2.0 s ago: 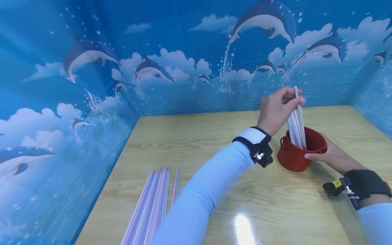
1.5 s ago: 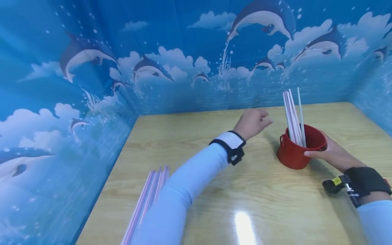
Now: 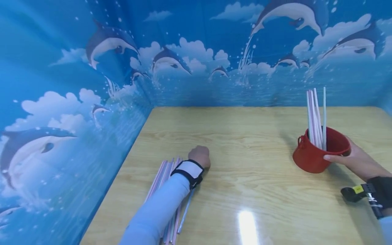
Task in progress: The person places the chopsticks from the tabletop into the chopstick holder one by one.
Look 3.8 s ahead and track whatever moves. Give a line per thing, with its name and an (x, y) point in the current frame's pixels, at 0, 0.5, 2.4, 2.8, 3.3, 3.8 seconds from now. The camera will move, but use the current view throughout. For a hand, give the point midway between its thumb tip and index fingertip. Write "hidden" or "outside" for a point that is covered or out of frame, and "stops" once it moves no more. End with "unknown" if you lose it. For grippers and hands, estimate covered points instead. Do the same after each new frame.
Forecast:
blue chopstick: (187, 208) (261, 111) hidden hidden hidden hidden
pink chopstick: (178, 218) (178, 218) (182, 202) (194, 190) (307, 102) (317, 121)
left hand: (205, 162) (259, 90) (191, 166) (216, 153) (301, 71) (315, 103)

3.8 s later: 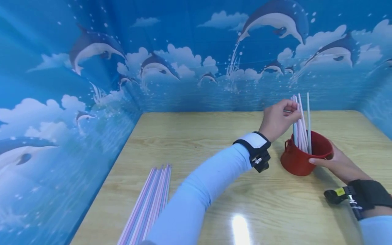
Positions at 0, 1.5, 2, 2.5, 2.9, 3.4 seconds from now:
pale green chopstick: (167, 191) (164, 217) (158, 219) (216, 101) (290, 110) hidden
left hand: (299, 108) (174, 171) (179, 164) (219, 80) (285, 81) (285, 119)

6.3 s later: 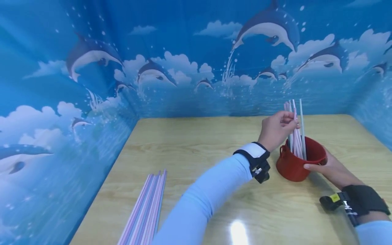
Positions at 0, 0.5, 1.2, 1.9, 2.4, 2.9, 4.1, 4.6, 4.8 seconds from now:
pink chopstick: (297, 133) (286, 128) (286, 128) (286, 128) (286, 128) (286, 128) hidden hidden hidden
blue chopstick: (160, 203) (160, 203) (153, 224) (157, 225) (165, 210) (247, 100) hidden hidden hidden
left hand: (295, 117) (267, 130) (170, 178) (167, 177) (184, 172) (252, 79) (206, 158) (174, 183) (167, 183)

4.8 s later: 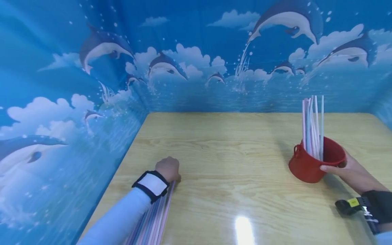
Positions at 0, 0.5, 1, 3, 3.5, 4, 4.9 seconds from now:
pink chopstick: (168, 210) (185, 187) (297, 76) hidden hidden hidden hidden
pale pink chopstick: hidden hidden hidden (164, 203) (163, 214) (186, 173) (313, 135)
left hand: (177, 178) (195, 163) (289, 71) (169, 183) (171, 184) (194, 146) (315, 130)

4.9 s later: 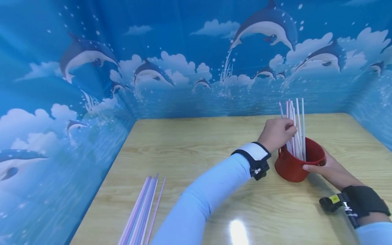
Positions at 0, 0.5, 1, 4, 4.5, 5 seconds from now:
pink chopstick: (156, 210) (156, 210) (153, 223) hidden hidden hidden
white chopstick: hidden hidden hidden (149, 228) (186, 149) (294, 102)
left hand: (295, 131) (185, 166) (168, 191) (160, 177) (188, 115) (283, 74)

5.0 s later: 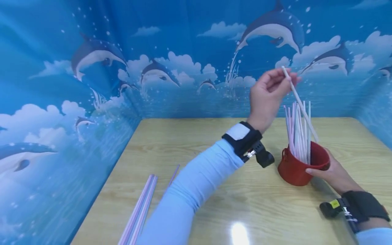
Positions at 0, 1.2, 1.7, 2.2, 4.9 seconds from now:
purple chopstick: (174, 176) (154, 212) (225, 126) (309, 130) hidden
blue chopstick: (147, 207) (147, 207) (147, 207) (147, 207) (305, 114)
left hand: (290, 75) (175, 176) (230, 116) (315, 117) (301, 94)

